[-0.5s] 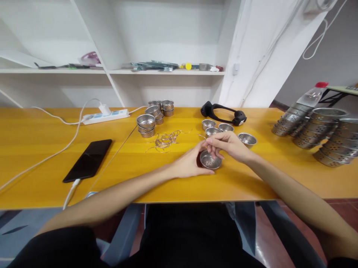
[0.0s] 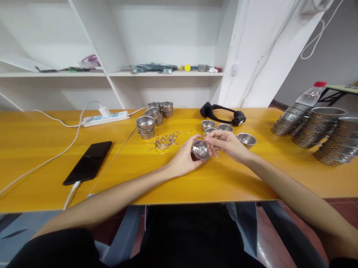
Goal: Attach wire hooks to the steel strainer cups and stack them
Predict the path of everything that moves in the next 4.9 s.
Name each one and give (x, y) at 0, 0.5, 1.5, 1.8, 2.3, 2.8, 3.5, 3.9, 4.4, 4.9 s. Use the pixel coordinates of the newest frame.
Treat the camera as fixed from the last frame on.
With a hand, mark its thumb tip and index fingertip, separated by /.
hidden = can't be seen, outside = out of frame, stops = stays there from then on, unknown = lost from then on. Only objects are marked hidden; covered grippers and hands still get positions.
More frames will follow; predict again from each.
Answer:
steel strainer cup: (200, 150) (198, 148) (199, 149) (198, 150) (198, 151) (198, 150) (200, 150) (197, 150) (197, 149) (179, 112)
thin curved wire hook: (202, 139) (203, 144) (199, 149) (199, 149) (199, 150) (199, 149) (198, 146) (196, 147) (197, 145) hidden
left hand: (207, 161)/(202, 137) (205, 159)/(201, 139) (206, 158)/(204, 142) (206, 158)/(204, 144) (205, 158)/(202, 148) (206, 158)/(200, 150) (208, 162)/(204, 135) (209, 160)/(203, 135) (206, 157)/(201, 138) (181, 117)/(178, 105)
right hand: (206, 140)/(207, 143) (205, 137)/(208, 146) (198, 149)/(209, 155) (197, 149)/(209, 154) (198, 151)/(209, 156) (198, 151)/(208, 156) (205, 143)/(199, 144) (203, 148)/(196, 147) (202, 148)/(197, 147) (211, 138)/(206, 138)

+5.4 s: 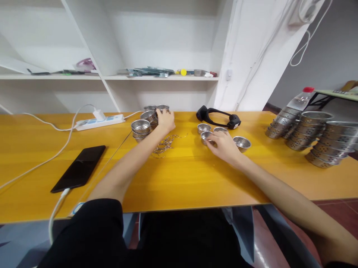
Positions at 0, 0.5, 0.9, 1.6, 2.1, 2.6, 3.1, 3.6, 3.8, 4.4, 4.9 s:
steel strainer cup: (206, 137) (200, 147) (196, 151) (195, 152) (195, 153) (195, 153) (195, 153) (196, 153) (195, 152) (195, 147) (196, 148)
thin curved wire hook: hidden hidden hidden hidden (196, 127) (194, 139) (192, 144) (196, 144) (194, 152) (197, 144) (196, 147)
left hand: (174, 122)/(171, 115) (183, 137)/(184, 136) (182, 137)/(181, 139) (182, 144)/(185, 144) (191, 133)/(195, 132) (191, 140)/(192, 142) (188, 140)/(192, 140) (200, 170)/(202, 137) (203, 166)/(203, 138) (199, 156)/(202, 132) (199, 157)/(204, 134)
right hand: (207, 140)/(207, 143) (197, 150)/(200, 156) (193, 156)/(198, 163) (193, 157)/(198, 164) (199, 147)/(199, 151) (200, 146)/(195, 144) (196, 153)/(192, 155) (201, 147)/(194, 147) (198, 155)/(194, 158) (203, 144)/(197, 147) (198, 148)/(197, 154)

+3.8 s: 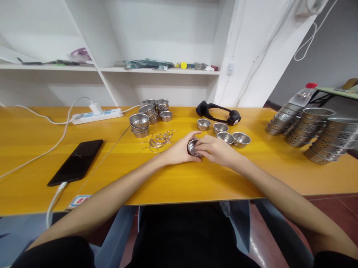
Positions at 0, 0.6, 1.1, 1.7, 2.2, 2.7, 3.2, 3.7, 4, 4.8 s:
steel strainer cup: (195, 147) (195, 142) (196, 143) (197, 142) (196, 141) (195, 141) (196, 141) (195, 143) (195, 143) (193, 138)
thin curved wire hook: (194, 147) (198, 139) (196, 141) (200, 140) (201, 138) (201, 138) (200, 139) (198, 141) (197, 141) (194, 138)
left hand: (203, 161)/(203, 133) (198, 151)/(202, 127) (199, 152)/(204, 129) (197, 152)/(205, 128) (195, 149)/(204, 127) (195, 150)/(204, 127) (195, 150)/(203, 128) (196, 150)/(198, 141) (196, 150)/(197, 143) (198, 148)/(193, 134)
right hand: (197, 150)/(194, 153) (204, 140)/(197, 142) (198, 143)/(198, 149) (201, 140)/(201, 145) (204, 135)/(204, 141) (204, 136)/(203, 142) (203, 136)/(203, 142) (198, 145)/(199, 148) (196, 145)/(198, 149) (201, 141)/(196, 142)

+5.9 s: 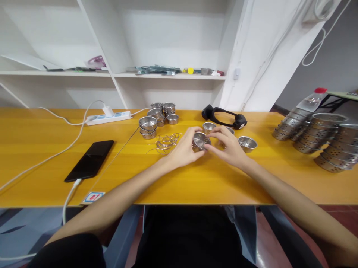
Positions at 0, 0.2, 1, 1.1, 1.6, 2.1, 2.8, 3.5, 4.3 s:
steel strainer cup: (200, 141) (194, 136) (175, 111) (175, 112) (173, 116) stops
steel strainer cup: (209, 127) (209, 127) (209, 127) (209, 127) (209, 127) (209, 127) (208, 132) (194, 146) (193, 148)
left hand: (205, 150)/(203, 132) (201, 140)/(196, 125) (176, 116)/(172, 109) (177, 117)/(173, 110) (177, 118)/(174, 111) (180, 133)/(181, 131) (174, 144)/(177, 147) (174, 136)/(178, 138) (179, 126)/(181, 128)
right hand: (206, 145)/(205, 139) (204, 146)/(204, 133) (205, 149)/(204, 148) (205, 150)/(204, 150) (207, 149)/(205, 151) (210, 141)/(206, 132) (205, 137)/(202, 133) (194, 154)/(192, 155) (192, 156)/(192, 158)

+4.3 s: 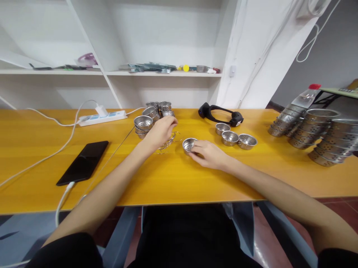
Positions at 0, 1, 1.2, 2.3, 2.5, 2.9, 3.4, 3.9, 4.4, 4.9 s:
thin curved wire hook: (175, 126) (200, 140) (200, 139) (199, 138) (198, 137) (198, 138) (197, 138) (197, 139) (197, 139) (196, 144)
left hand: (175, 124)/(177, 126) (202, 139)/(204, 140) (202, 137)/(201, 138) (191, 152)/(198, 134) (192, 151)/(197, 133) (195, 152)/(198, 134) (195, 151)/(198, 134) (194, 152)/(198, 138) (194, 153)/(197, 140) (200, 158)/(195, 142)
right hand: (189, 154)/(189, 157) (197, 143)/(199, 147) (200, 141)/(200, 143) (201, 134)/(201, 139) (201, 135)/(200, 141) (200, 136)/(200, 142) (201, 136)/(199, 141) (201, 136)/(199, 142) (200, 137)/(198, 142) (197, 143)/(198, 151)

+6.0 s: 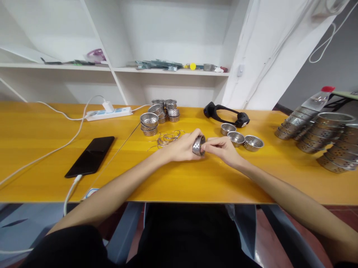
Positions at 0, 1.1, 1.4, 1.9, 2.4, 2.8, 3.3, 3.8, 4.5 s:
steel strainer cup: (199, 145) (197, 143) (196, 145) (196, 145) (196, 146) (198, 149) (199, 152) (197, 137) (175, 124)
thin curved wire hook: (202, 147) (200, 146) (198, 149) (196, 148) (196, 148) (200, 149) (200, 151) (195, 137) hidden
left hand: (204, 158)/(202, 141) (204, 156)/(200, 139) (202, 157)/(200, 141) (198, 156)/(200, 142) (200, 157)/(201, 143) (203, 160)/(201, 146) (206, 165)/(201, 149) (201, 145)/(200, 123) (178, 127)/(175, 120)
right hand: (202, 147)/(204, 154) (202, 146)/(202, 153) (199, 154)/(199, 155) (198, 153)/(202, 157) (197, 152)/(201, 156) (199, 154)/(200, 158) (200, 151)/(205, 155) (207, 140)/(208, 144) (204, 146)/(204, 150)

